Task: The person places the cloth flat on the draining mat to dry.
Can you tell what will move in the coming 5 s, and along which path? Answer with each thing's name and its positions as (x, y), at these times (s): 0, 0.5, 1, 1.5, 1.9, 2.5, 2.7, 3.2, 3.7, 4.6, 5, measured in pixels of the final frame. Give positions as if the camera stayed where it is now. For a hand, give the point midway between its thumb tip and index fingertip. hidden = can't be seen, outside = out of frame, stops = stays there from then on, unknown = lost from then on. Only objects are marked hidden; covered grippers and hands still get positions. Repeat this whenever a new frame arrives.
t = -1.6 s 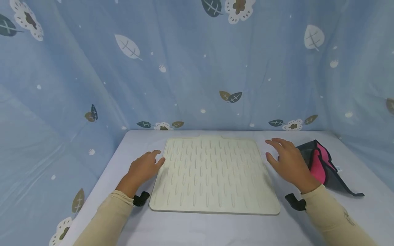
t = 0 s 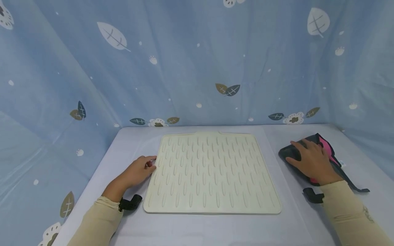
pink and gray cloth: (317, 157) (311, 157) (311, 157) (311, 157) (310, 158) (304, 159) (301, 159) (292, 158) (287, 158) (278, 155) (274, 154)
right hand: (291, 152) (294, 155) (297, 157) (297, 157) (297, 157) (294, 154) (292, 151) (290, 146) (285, 145) (281, 144) (281, 142)

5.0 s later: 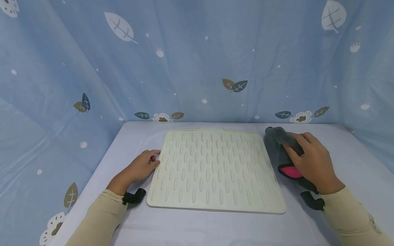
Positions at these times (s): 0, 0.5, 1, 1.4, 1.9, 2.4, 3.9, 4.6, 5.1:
pink and gray cloth: (283, 154) (279, 155) (279, 155) (273, 155) (262, 152) (251, 150) (221, 168) (221, 168) (225, 169)
right hand: (288, 141) (288, 142) (284, 143) (279, 144) (268, 142) (254, 139) (217, 169) (223, 177) (233, 170)

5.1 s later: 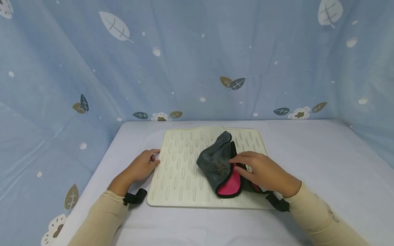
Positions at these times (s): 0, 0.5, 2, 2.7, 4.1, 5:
right hand: (232, 167) (247, 155) (245, 178) (243, 177) (233, 180) (234, 180)

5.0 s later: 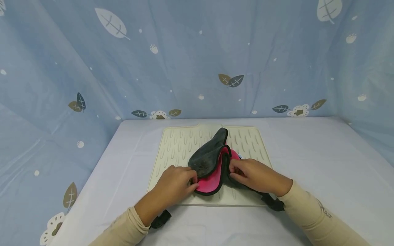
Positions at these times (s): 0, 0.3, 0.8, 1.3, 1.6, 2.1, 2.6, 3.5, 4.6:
pink and gray cloth: (217, 164) (216, 163) (212, 162) (207, 163) (206, 163) (205, 160) (206, 165) (206, 167) (206, 168)
left hand: (196, 187) (192, 178) (180, 171) (173, 164) (171, 160) (166, 158) (170, 162) (174, 161) (181, 164)
right hand: (232, 178) (233, 177) (237, 174) (239, 169) (241, 163) (243, 158) (240, 172) (234, 180) (238, 169)

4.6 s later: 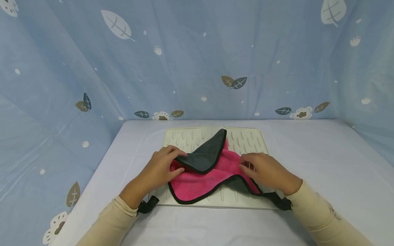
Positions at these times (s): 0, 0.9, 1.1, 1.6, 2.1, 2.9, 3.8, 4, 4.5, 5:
left hand: (183, 165) (168, 153) (164, 153) (167, 155) (182, 165) (175, 170) (165, 155) (176, 162) (194, 202) (192, 209)
right hand: (240, 171) (247, 174) (247, 176) (246, 176) (246, 176) (247, 180) (250, 182) (248, 181) (242, 164) (230, 138)

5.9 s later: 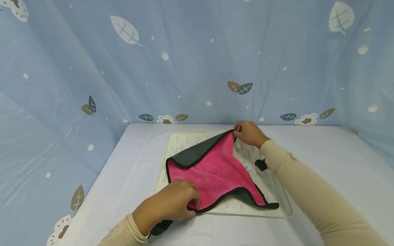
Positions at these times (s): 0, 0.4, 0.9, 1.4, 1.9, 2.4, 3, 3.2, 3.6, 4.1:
pink and gray cloth: (213, 172) (220, 170) (223, 170) (222, 171) (222, 171) (221, 171) (220, 171) (219, 171) (219, 170) (218, 168)
left hand: (191, 215) (188, 212) (185, 210) (186, 210) (186, 211) (192, 204) (200, 158) (201, 158) (200, 152) (193, 136)
right hand: (234, 133) (247, 127) (251, 130) (247, 135) (241, 177) (243, 191) stops

